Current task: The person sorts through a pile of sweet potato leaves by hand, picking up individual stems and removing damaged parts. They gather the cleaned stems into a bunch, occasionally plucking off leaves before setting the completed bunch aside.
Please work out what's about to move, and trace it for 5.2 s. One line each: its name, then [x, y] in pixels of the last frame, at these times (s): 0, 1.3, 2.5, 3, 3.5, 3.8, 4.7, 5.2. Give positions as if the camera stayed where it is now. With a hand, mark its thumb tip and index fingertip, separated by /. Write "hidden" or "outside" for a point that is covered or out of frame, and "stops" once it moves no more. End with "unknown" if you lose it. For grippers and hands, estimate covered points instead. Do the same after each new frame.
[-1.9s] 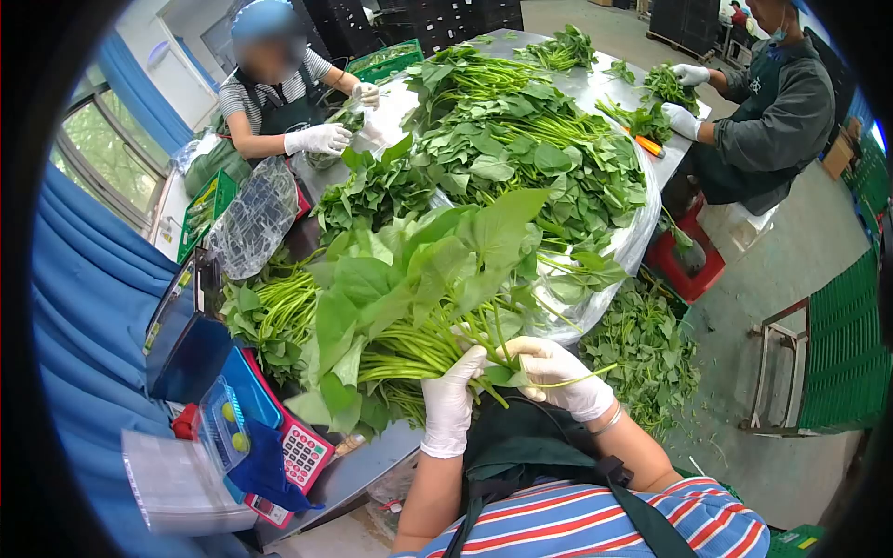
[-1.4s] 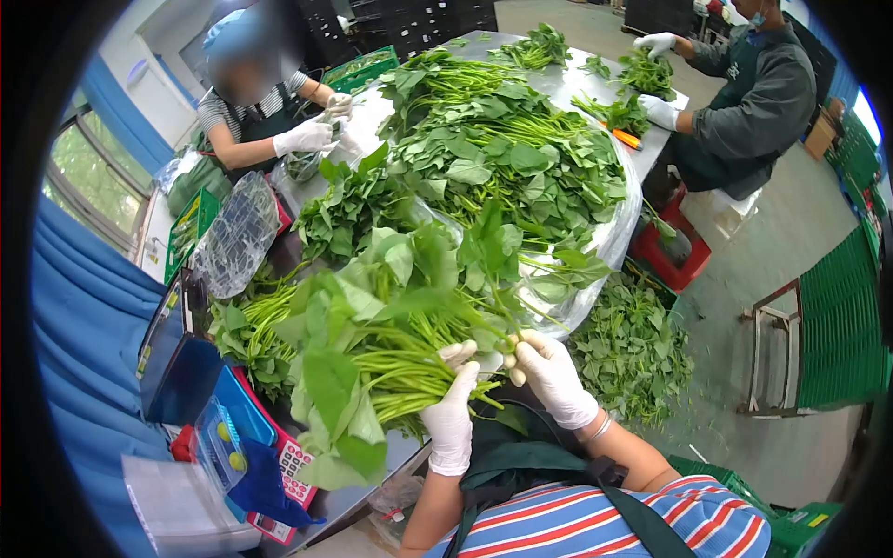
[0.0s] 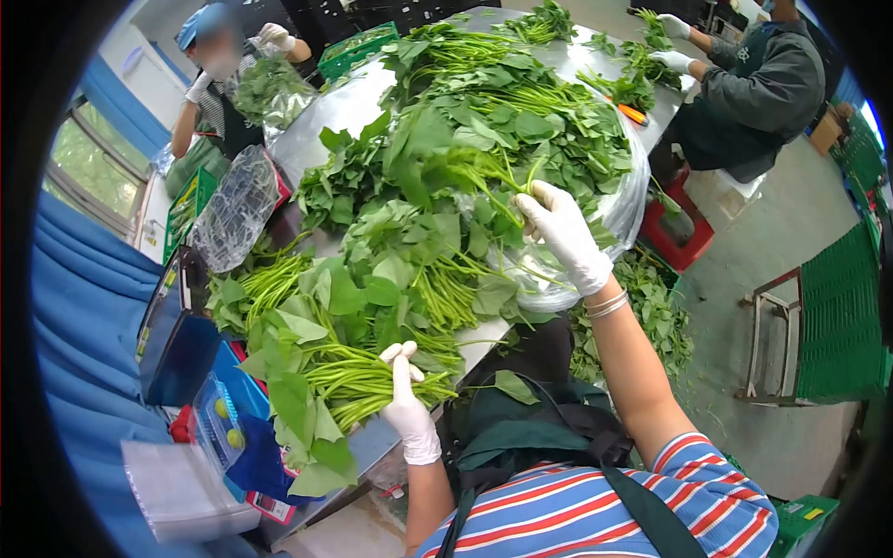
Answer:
bunch of sweet potato leaves: [335, 379] [356, 369] [376, 332] [333, 359] [378, 330] [390, 331] [386, 332] [396, 320]
leafy sweet potato sprig: [453, 167] [513, 193] [414, 244] hidden hidden hidden hidden hidden
left hand: [399, 359]/[398, 348] [420, 340]/[415, 330] [468, 338]/[453, 325] [417, 335]/[404, 331] [472, 347]/[472, 337] [491, 350]/[482, 330] [466, 339]/[462, 332] [479, 345]/[478, 336]
right hand: [515, 207]/[517, 217] [563, 272]/[543, 258] [484, 351]/[477, 360] [565, 296]/[544, 289] [485, 342]/[474, 330] [492, 340]/[491, 327] [492, 365]/[487, 362] [485, 302]/[482, 299]

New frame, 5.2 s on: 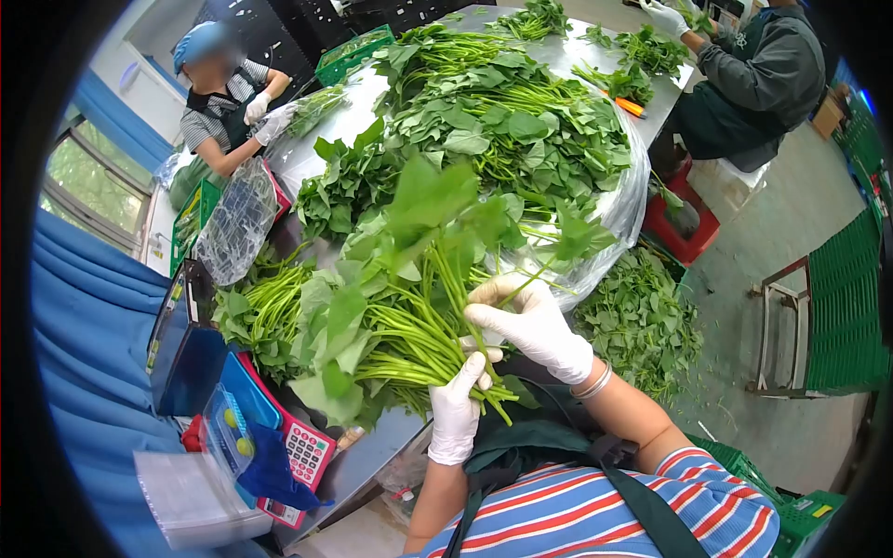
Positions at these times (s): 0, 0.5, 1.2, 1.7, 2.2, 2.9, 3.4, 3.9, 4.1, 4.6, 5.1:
bunch of sweet potato leaves: [391, 332] [379, 334] [388, 342] [394, 344] [396, 333] [398, 355] [418, 345] [425, 341] [427, 341] [303, 391] [303, 391]
left hand: [473, 354]/[472, 344] [447, 346]/[454, 341] [469, 355]/[477, 350] [488, 362]/[479, 343] [475, 364]/[471, 354] [485, 369]/[477, 363] [492, 373]/[492, 365] [497, 375]/[498, 366] [497, 374]/[501, 367] [362, 380]/[373, 379] [330, 385]/[340, 382]
right hand: [475, 313]/[473, 309] [489, 402]/[481, 370] [505, 358]/[491, 353] [493, 354]/[496, 341] [474, 357]/[477, 336] [477, 297]/[486, 211] [525, 270]/[527, 245] [553, 193]/[553, 196] [558, 217]/[552, 193] [572, 200]/[573, 170] [421, 349]/[440, 340]

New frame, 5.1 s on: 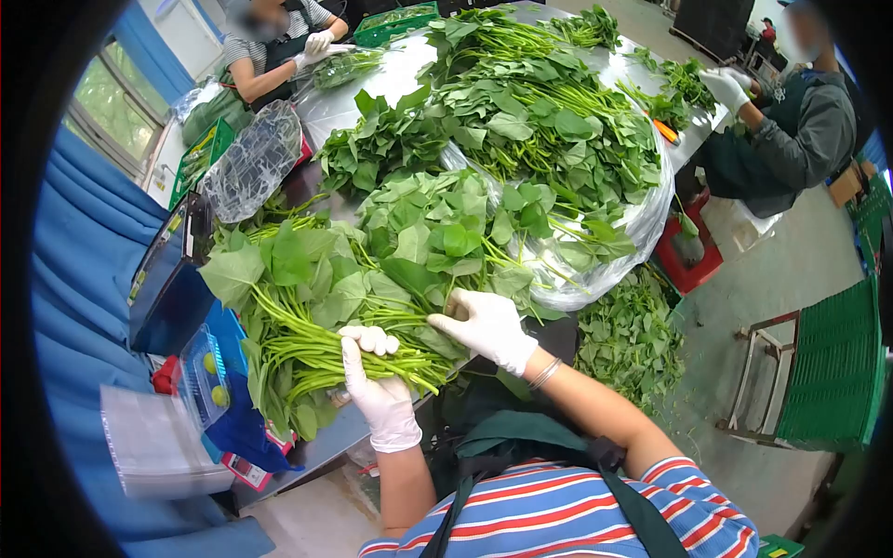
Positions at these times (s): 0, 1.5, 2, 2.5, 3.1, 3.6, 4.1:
bunch of sweet potato leaves: [310, 342] [327, 321] [345, 310] [336, 309] [373, 296] [363, 300] [342, 295]
leafy sweet potato sprig: hidden [465, 191] [449, 246] [482, 256] [509, 237] [476, 263] hidden
left hand: [341, 340]/[352, 338] [410, 328]/[403, 314] [421, 314]/[403, 299] [395, 307]/[383, 295] [459, 322]/[446, 307] [418, 313]/[412, 304] [433, 315]/[419, 302]
right hand: [438, 318]/[457, 314] [475, 272]/[476, 249] [447, 322]/[438, 312] [491, 304]/[478, 322] [513, 292]/[495, 308] [491, 322]/[485, 335] [491, 326]/[486, 294]

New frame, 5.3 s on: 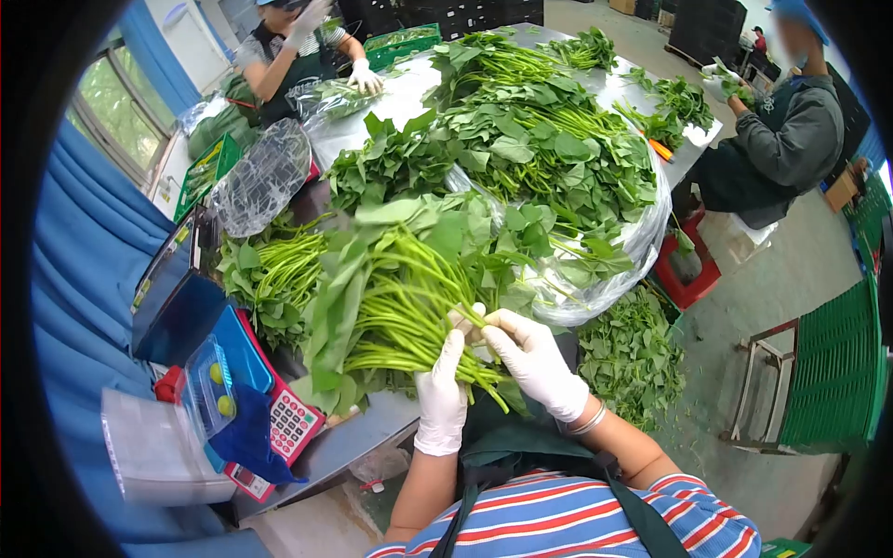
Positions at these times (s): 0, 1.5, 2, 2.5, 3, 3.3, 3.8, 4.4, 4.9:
bunch of sweet potato leaves: [391, 310] [362, 315] [370, 316] [371, 324] [313, 342] [313, 346] [353, 332] [371, 329] [378, 333]
leafy sweet potato sprig: hidden hidden hidden hidden hidden hidden [438, 221] [452, 254] [427, 278]
left hand: [451, 330]/[458, 310] [441, 331]/[438, 315] [432, 335]/[427, 314] [438, 337]/[432, 312] [351, 353]/[355, 334] [344, 364]/[355, 349] [428, 340]/[424, 327] [445, 345]/[446, 335] [444, 344]/[432, 327]
right hand: [485, 337]/[478, 338] [470, 356]/[479, 354] [472, 349]/[462, 354] [464, 352]/[464, 339] [522, 284]/[526, 275] [473, 322]/[483, 316] [471, 296]/[463, 292] [457, 312]/[440, 319] [458, 340]/[463, 330]

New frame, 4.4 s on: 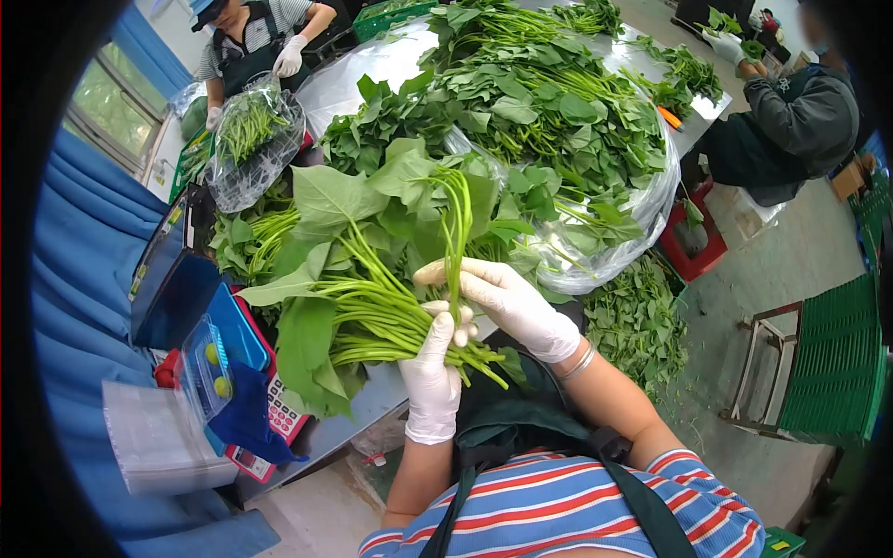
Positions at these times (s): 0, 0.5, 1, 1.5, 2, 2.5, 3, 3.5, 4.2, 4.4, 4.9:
bunch of sweet potato leaves: [363, 300] [371, 304] [320, 318] [264, 352] [268, 350] [283, 327] [309, 330] [341, 316] [352, 326] [346, 322] [359, 314]
leafy sweet potato sprig: [449, 216] [423, 243] hidden hidden hidden hidden hidden hidden hidden hidden hidden
leafy sweet potato sprig: hidden hidden hidden hidden hidden [421, 178] [453, 149] [473, 136] [361, 266] [367, 267] [422, 243]
left hand: [443, 316]/[444, 305] [442, 315]/[430, 296] [373, 313]/[383, 298] [311, 329]/[318, 315] [331, 325]/[338, 318] [351, 319]/[359, 316] [398, 314]/[387, 311] [426, 312]/[418, 308] [442, 337]/[419, 312] [438, 331]/[414, 311] [461, 340]/[425, 315]
right hand: [456, 279]/[438, 288] [458, 311]/[462, 299] [512, 294]/[490, 301] [571, 263]/[550, 276] [467, 269]/[472, 264] [499, 212]/[496, 213] [503, 242]/[490, 244] [520, 263]/[500, 270] [461, 346]/[475, 329] [464, 352]/[477, 333] [457, 313]/[458, 314]

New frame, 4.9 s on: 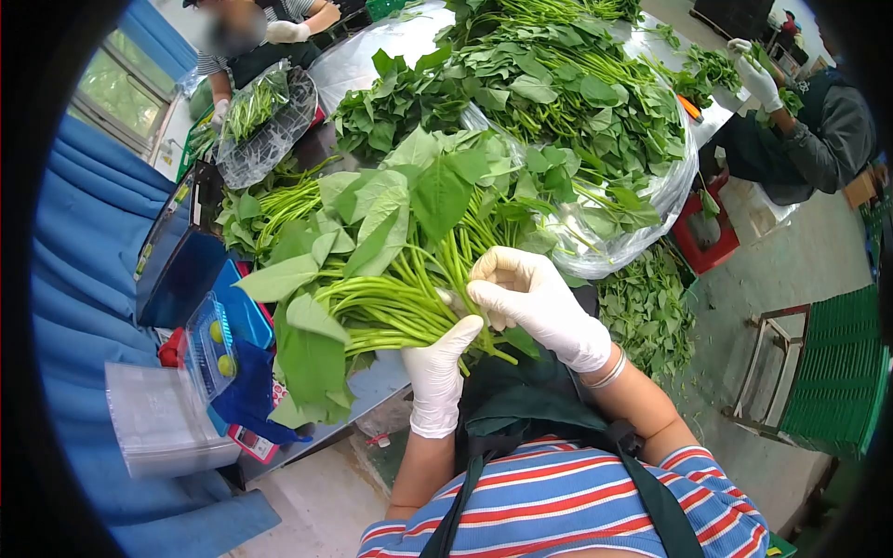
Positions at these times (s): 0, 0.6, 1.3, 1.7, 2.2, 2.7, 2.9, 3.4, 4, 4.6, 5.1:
leafy sweet potato sprig: [440, 216] [477, 212] [476, 204] [472, 201] [467, 202] [493, 197] [510, 178] [458, 174] [440, 186] [447, 186] [465, 173]
left hand: [476, 320]/[440, 293] [470, 314]/[437, 293] [465, 308]/[434, 292] [461, 304]/[433, 288] [462, 305]/[440, 291] [473, 298]/[452, 286] [480, 308]/[460, 294] [455, 306]/[441, 295] [469, 312]/[448, 296] [460, 307]/[443, 298] [467, 308]/[449, 299]
right hand: [475, 292]/[475, 292] [485, 293]/[484, 271] [484, 304]/[483, 292] [510, 292]/[518, 288] [478, 305]/[483, 292] [483, 276]/[469, 271] [496, 241]/[474, 241] [458, 296]/[475, 285] [474, 281]/[483, 274] [476, 305]/[456, 293] [489, 289]/[492, 284]

